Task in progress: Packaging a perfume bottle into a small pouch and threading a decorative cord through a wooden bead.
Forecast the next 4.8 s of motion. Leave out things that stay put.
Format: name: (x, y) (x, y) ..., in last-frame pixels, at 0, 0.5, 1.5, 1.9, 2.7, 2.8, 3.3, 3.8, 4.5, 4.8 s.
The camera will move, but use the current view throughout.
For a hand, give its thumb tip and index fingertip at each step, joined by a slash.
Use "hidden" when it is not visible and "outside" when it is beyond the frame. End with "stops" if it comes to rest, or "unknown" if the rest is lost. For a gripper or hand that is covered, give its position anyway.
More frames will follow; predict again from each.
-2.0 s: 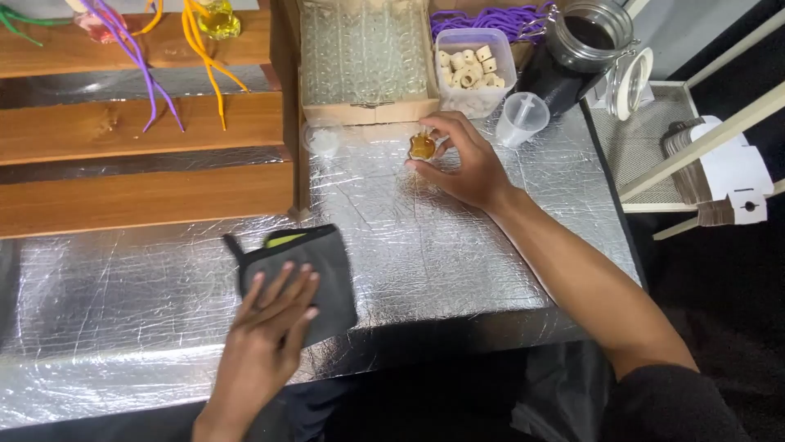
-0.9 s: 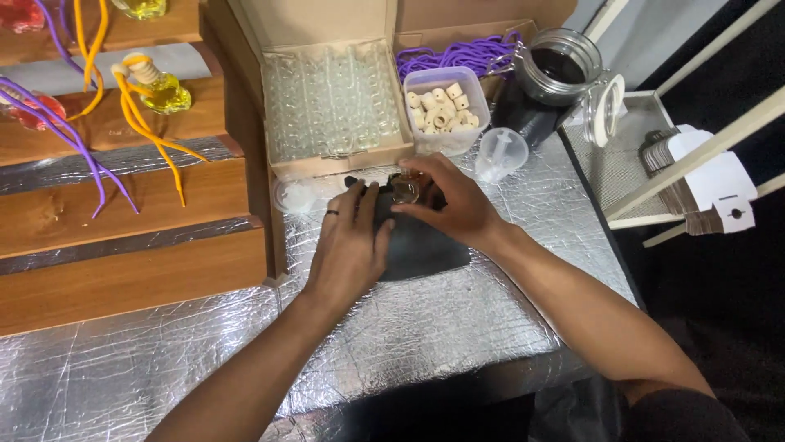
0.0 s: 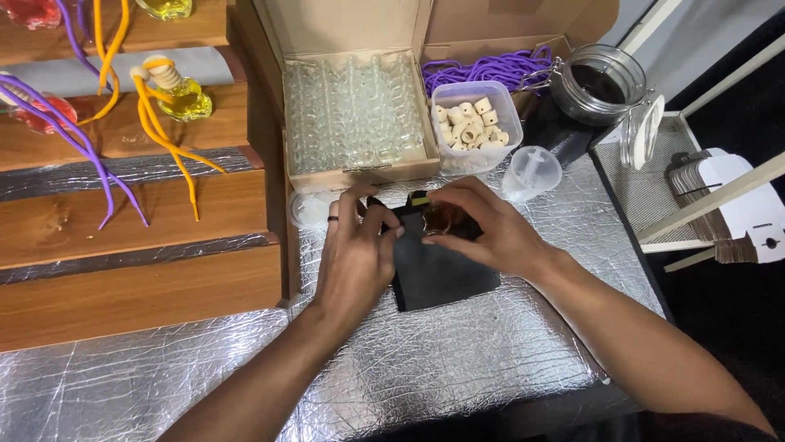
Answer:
left hand: (400, 227)/(392, 226) (404, 222)/(400, 220) (422, 240)/(419, 213) (435, 245)/(436, 225) (418, 237)/(421, 234) (427, 232)/(435, 230) (435, 242)/(434, 229) (431, 245)/(429, 231) (432, 245)/(428, 234) (423, 238)/(430, 228)
right hand: (431, 236)/(427, 191) (428, 241)/(423, 193) (426, 246)/(416, 200) (423, 246)/(416, 208) (433, 243)/(426, 199) (431, 243)/(425, 198) (430, 249)/(419, 205) (427, 254)/(418, 207) (429, 255)/(422, 208) (430, 245)/(426, 199)

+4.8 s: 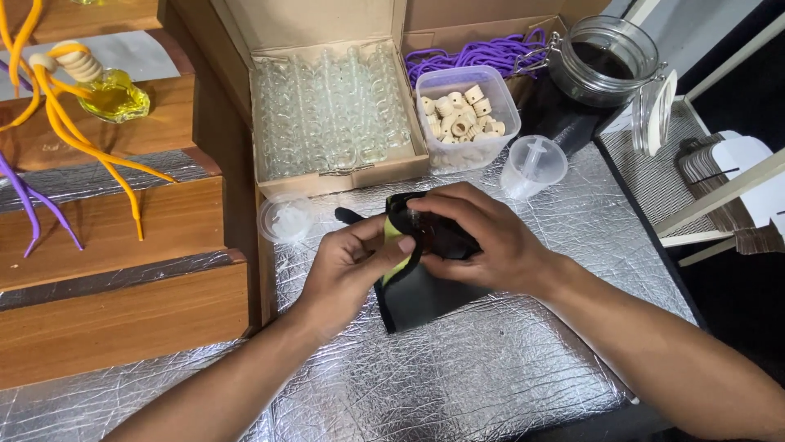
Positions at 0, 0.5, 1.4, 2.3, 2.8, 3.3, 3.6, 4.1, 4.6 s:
left hand: (413, 248)/(420, 235) (404, 236)/(415, 237) (423, 257)/(426, 235) (411, 249)/(420, 240) (409, 252)/(423, 241) (411, 250)/(421, 241) (408, 251)/(413, 247) (411, 256)/(411, 252) (419, 255)/(416, 247)
right hand: (422, 255)/(414, 202) (420, 261)/(411, 209) (422, 259)/(415, 206) (425, 259)/(418, 203) (423, 259)/(415, 205) (424, 260)/(415, 208) (423, 263)/(413, 211) (420, 264)/(412, 213) (417, 264)/(410, 220)

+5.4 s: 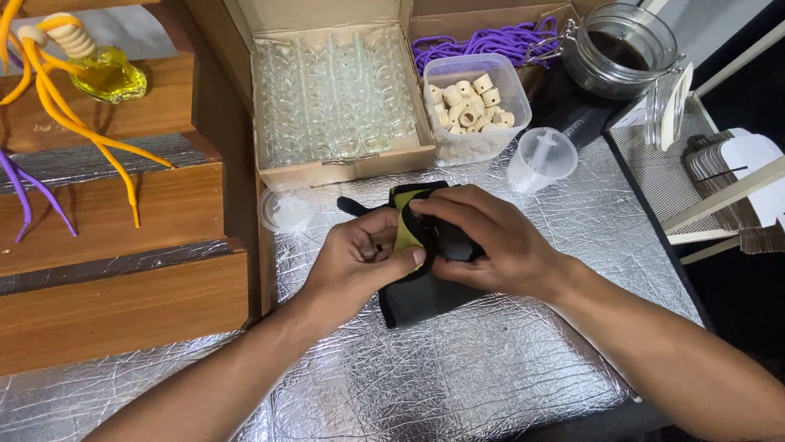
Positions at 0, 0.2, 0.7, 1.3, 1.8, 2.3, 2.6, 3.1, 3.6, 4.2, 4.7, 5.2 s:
left hand: (425, 252)/(430, 233) (422, 236)/(433, 227) (425, 254)/(429, 233) (412, 230)/(426, 231) (430, 254)/(426, 239) (418, 228)/(428, 228) (426, 250)/(423, 237) (416, 237)/(433, 210) (430, 255)/(433, 228) (410, 232)/(428, 222) (428, 255)/(426, 240) (429, 252)/(423, 241)
right hand: (424, 251)/(421, 203) (424, 254)/(420, 201) (426, 252)/(420, 204) (421, 251)/(416, 210) (417, 257)/(416, 213) (417, 259)/(416, 213) (416, 258)/(415, 213) (428, 250)/(424, 199) (433, 251)/(423, 198) (425, 257)/(418, 200) (423, 268)/(411, 216) (422, 267)/(411, 220)

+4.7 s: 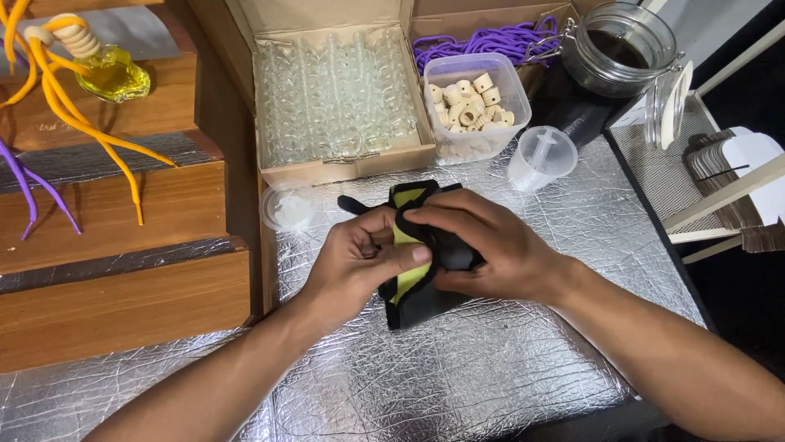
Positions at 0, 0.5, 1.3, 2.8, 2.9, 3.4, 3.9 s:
left hand: (428, 253)/(426, 237) (429, 250)/(423, 238) (422, 243)/(425, 231) (410, 227)/(429, 208) (407, 226)/(426, 206) (411, 224)/(435, 216) (405, 230)/(428, 225)
right hand: (423, 265)/(411, 214) (422, 265)/(411, 217) (423, 259)/(405, 212) (422, 249)/(416, 205) (423, 249)/(418, 202) (420, 244)/(418, 211) (419, 237)/(421, 213)

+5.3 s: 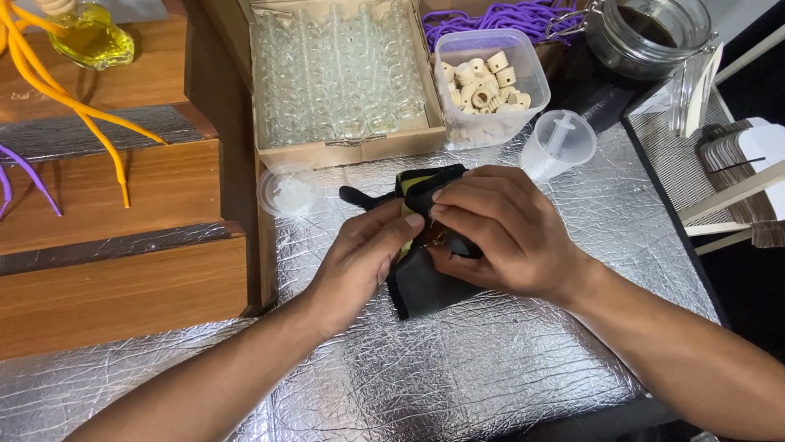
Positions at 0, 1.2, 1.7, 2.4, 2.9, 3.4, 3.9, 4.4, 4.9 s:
small amber glass perfume bottle: (437, 233) (434, 237) (432, 239) (423, 245) (422, 251) (432, 240) (442, 223) (440, 214) (444, 212)
left hand: (408, 225)/(436, 219) (412, 236)/(433, 245) (415, 224)/(438, 237) (392, 240)/(409, 258) (406, 236)/(424, 253) (413, 237)/(439, 237) (412, 229)/(434, 206) (415, 232)/(434, 213) (431, 224)/(451, 204)
right hand: (421, 236)/(435, 213) (425, 240)/(433, 211) (425, 239)/(430, 212) (425, 243)/(424, 225) (424, 251)/(421, 230) (423, 243)/(428, 216) (431, 238)/(445, 194) (437, 228)/(455, 175) (441, 232)/(455, 175)

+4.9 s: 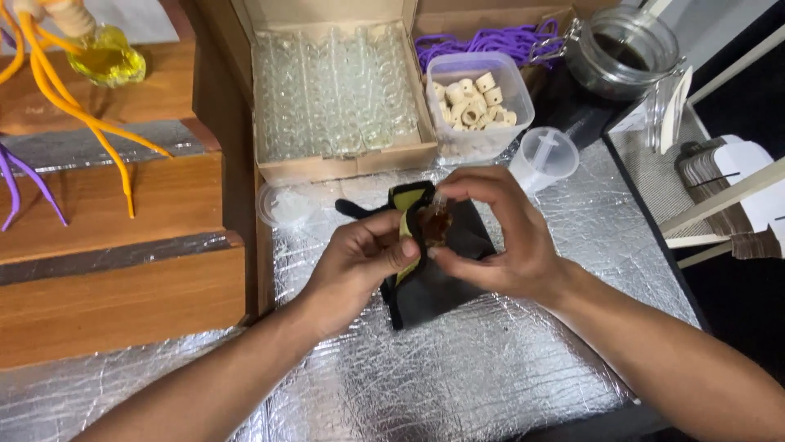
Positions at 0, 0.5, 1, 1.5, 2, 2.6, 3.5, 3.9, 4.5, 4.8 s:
small amber glass perfume bottle: (435, 222) (429, 241) (431, 226) (426, 239) (432, 234) (429, 238) (427, 236) (429, 232) stops
left hand: (423, 234)/(442, 215) (411, 226)/(439, 222) (406, 232)/(433, 220) (406, 225)/(436, 215) (404, 227)/(436, 223) (408, 227)/(434, 233) (406, 221)/(434, 231) (404, 232)/(429, 236) stops
right hand: (432, 241)/(445, 187) (423, 256)/(426, 209) (429, 244)/(441, 187) (423, 254)/(428, 205) (427, 251)/(437, 196) (427, 257)/(431, 206) (425, 255)/(430, 204) (427, 251)/(436, 195) stops

